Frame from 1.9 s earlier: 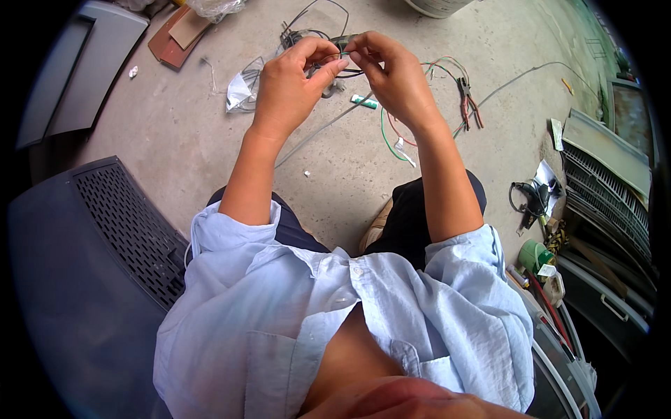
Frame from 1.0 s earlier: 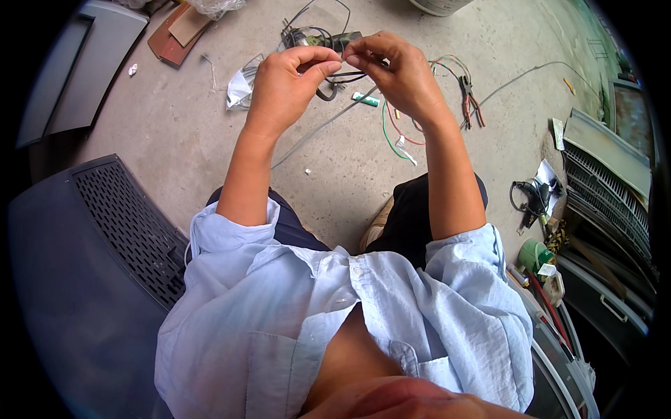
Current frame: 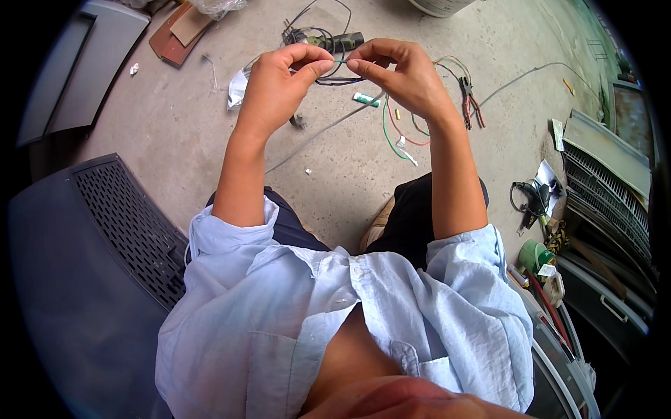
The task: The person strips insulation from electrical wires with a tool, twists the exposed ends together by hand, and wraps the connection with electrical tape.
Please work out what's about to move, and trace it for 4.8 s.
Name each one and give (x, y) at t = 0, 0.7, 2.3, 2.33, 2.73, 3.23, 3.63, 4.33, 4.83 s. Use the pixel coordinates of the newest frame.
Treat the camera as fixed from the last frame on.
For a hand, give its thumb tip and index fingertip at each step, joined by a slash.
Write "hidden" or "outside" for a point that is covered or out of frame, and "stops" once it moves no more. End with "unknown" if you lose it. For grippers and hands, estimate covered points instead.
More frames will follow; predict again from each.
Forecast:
grey cable with spliced wires: (340, 73) (343, 72) (345, 72) (346, 72) (347, 73) (346, 71) (347, 73) (349, 66) (334, 61)
left hand: (327, 65)/(327, 62) (330, 62)/(331, 59) (329, 60)/(332, 65) (329, 61)/(332, 65) (331, 62)/(331, 63) (329, 61)/(330, 62) (331, 64)/(331, 64) (329, 64)/(332, 66) (326, 51)/(334, 60)
right hand: (350, 65)/(354, 65) (355, 61)/(356, 58) (358, 63)/(359, 60) (359, 63)/(359, 61) (359, 63)/(362, 62) (360, 59)/(361, 59) (358, 61)/(365, 64) (375, 45)/(369, 33) (369, 35)/(373, 39)

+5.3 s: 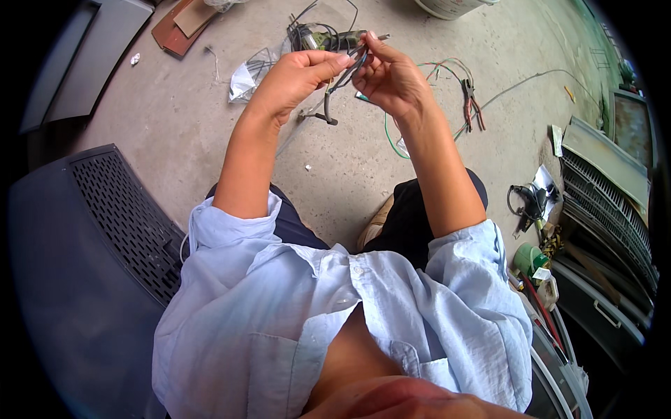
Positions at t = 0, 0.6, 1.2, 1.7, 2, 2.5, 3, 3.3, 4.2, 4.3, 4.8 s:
grey cable with spliced wires: (351, 67) (354, 66) (361, 63) (365, 59) (363, 57) (364, 58) (351, 47) (342, 45) (368, 72) (368, 73) (369, 86)
green and white lighter: (362, 96) (362, 96) (362, 96) (362, 96) (362, 96) (362, 96) (362, 96) (362, 96) (374, 101) (380, 99) (428, 109)
left hand: (348, 59)/(353, 66) (346, 58)/(349, 65) (349, 61)/(352, 71) (345, 52)/(356, 70) (345, 58)/(352, 71) (346, 60)/(349, 67) (337, 52)/(336, 47) (339, 48)/(337, 48) (343, 87)/(348, 80) (343, 89)/(349, 81) (346, 104)/(350, 96)
right hand: (374, 32)/(365, 39) (372, 32)/(365, 40) (381, 28)/(375, 35) (390, 26)/(386, 33) (393, 28)/(387, 33) (391, 28)/(383, 32) (383, 29)/(377, 31) (366, 61)/(360, 62) (363, 104)/(368, 95) (365, 103)/(370, 97) (394, 109)/(384, 101)

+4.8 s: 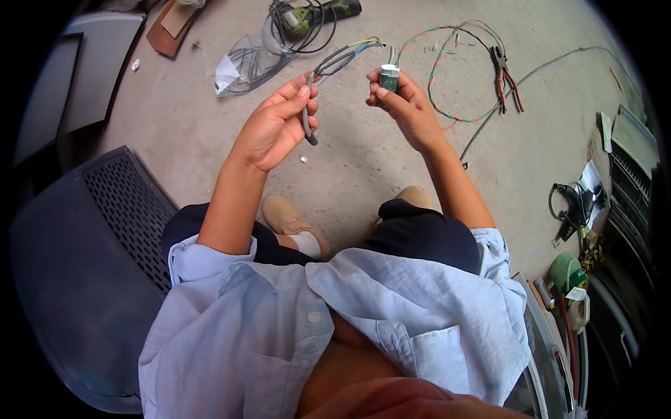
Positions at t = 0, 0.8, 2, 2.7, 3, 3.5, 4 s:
grey cable with spliced wires: (338, 60) (357, 80) (342, 67) (354, 76) (352, 77) stops
left hand: (305, 88)/(317, 77) (328, 110)/(341, 97) (321, 103)/(324, 84) (335, 111)/(339, 94) stops
right hand: (380, 85)/(369, 76) (351, 80)/(353, 78) (375, 82)/(362, 74) (361, 82)/(359, 91) (354, 86)/(358, 93) (353, 89)/(355, 96) (353, 92)/(357, 103)

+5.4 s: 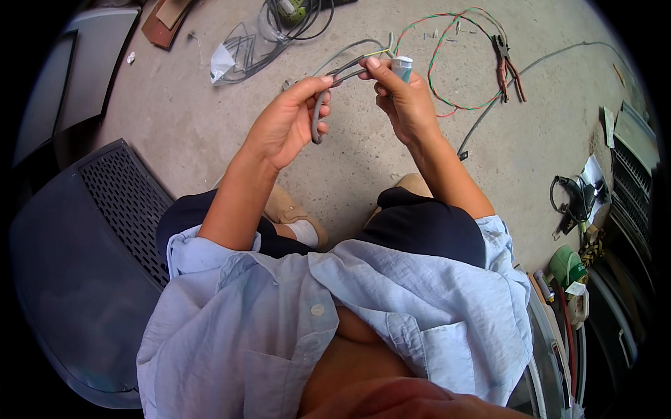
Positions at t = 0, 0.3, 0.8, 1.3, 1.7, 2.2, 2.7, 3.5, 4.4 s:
grey cable with spliced wires: (348, 71) (353, 73) (355, 76) (360, 76) (358, 75) (360, 76) (369, 74) (366, 66) (362, 48)
green and white lighter: (402, 71) (404, 71) (408, 70) (413, 70) (413, 69) (414, 69) (422, 66) (422, 73) (381, 70)
left hand: (325, 82)/(332, 85) (340, 87)/(339, 94) (349, 93)/(346, 95) (341, 83)/(351, 91) (348, 91)/(342, 96) (344, 88)/(339, 95) (345, 91)/(349, 90) (343, 83)/(344, 77) (341, 73)/(342, 65)
right hand: (372, 62)/(363, 67) (376, 60)/(365, 68) (379, 58)/(368, 62) (383, 57)/(375, 61) (384, 57)/(372, 63) (383, 58)/(374, 62) (392, 55)/(382, 57) (398, 65)/(386, 63) (389, 55)/(372, 84)

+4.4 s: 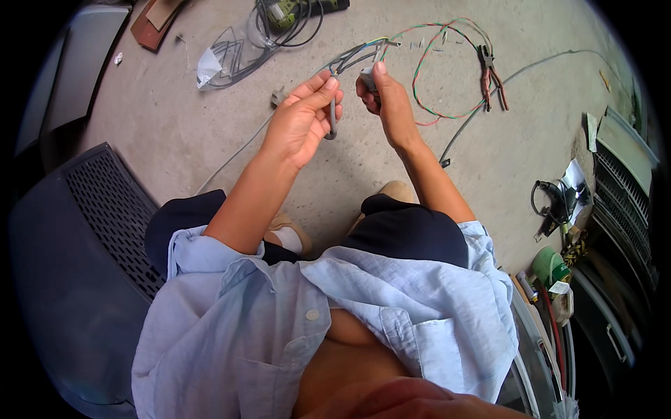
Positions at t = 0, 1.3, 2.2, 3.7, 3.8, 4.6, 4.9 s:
right hand: (378, 66)/(359, 94) (365, 70)/(356, 98) (372, 67)/(357, 95) (392, 64)/(371, 89) (393, 64)/(372, 89) (388, 64)/(369, 91) (382, 64)/(364, 90)

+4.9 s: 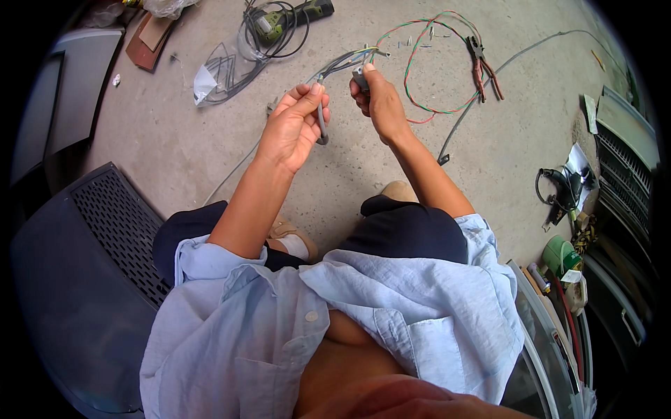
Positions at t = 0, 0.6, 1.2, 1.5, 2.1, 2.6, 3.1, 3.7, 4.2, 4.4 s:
grey cable with spliced wires: (341, 63) (341, 63) (343, 63) (341, 63) (344, 71) (344, 74) (346, 79) (353, 79) (331, 70) (328, 67)
green and white lighter: (361, 80) (353, 82) (344, 85) (354, 80) (391, 75) (389, 77) (375, 88) (401, 69) (388, 63) (360, 80)
right hand: (368, 66)/(353, 93) (361, 69)/(348, 95) (350, 75)/(340, 96) (347, 79)/(336, 94) (369, 64)/(358, 70) (354, 74)/(357, 82) (338, 88)/(341, 93) (374, 62)/(377, 66) (366, 60)/(356, 62) (350, 82)/(339, 76)

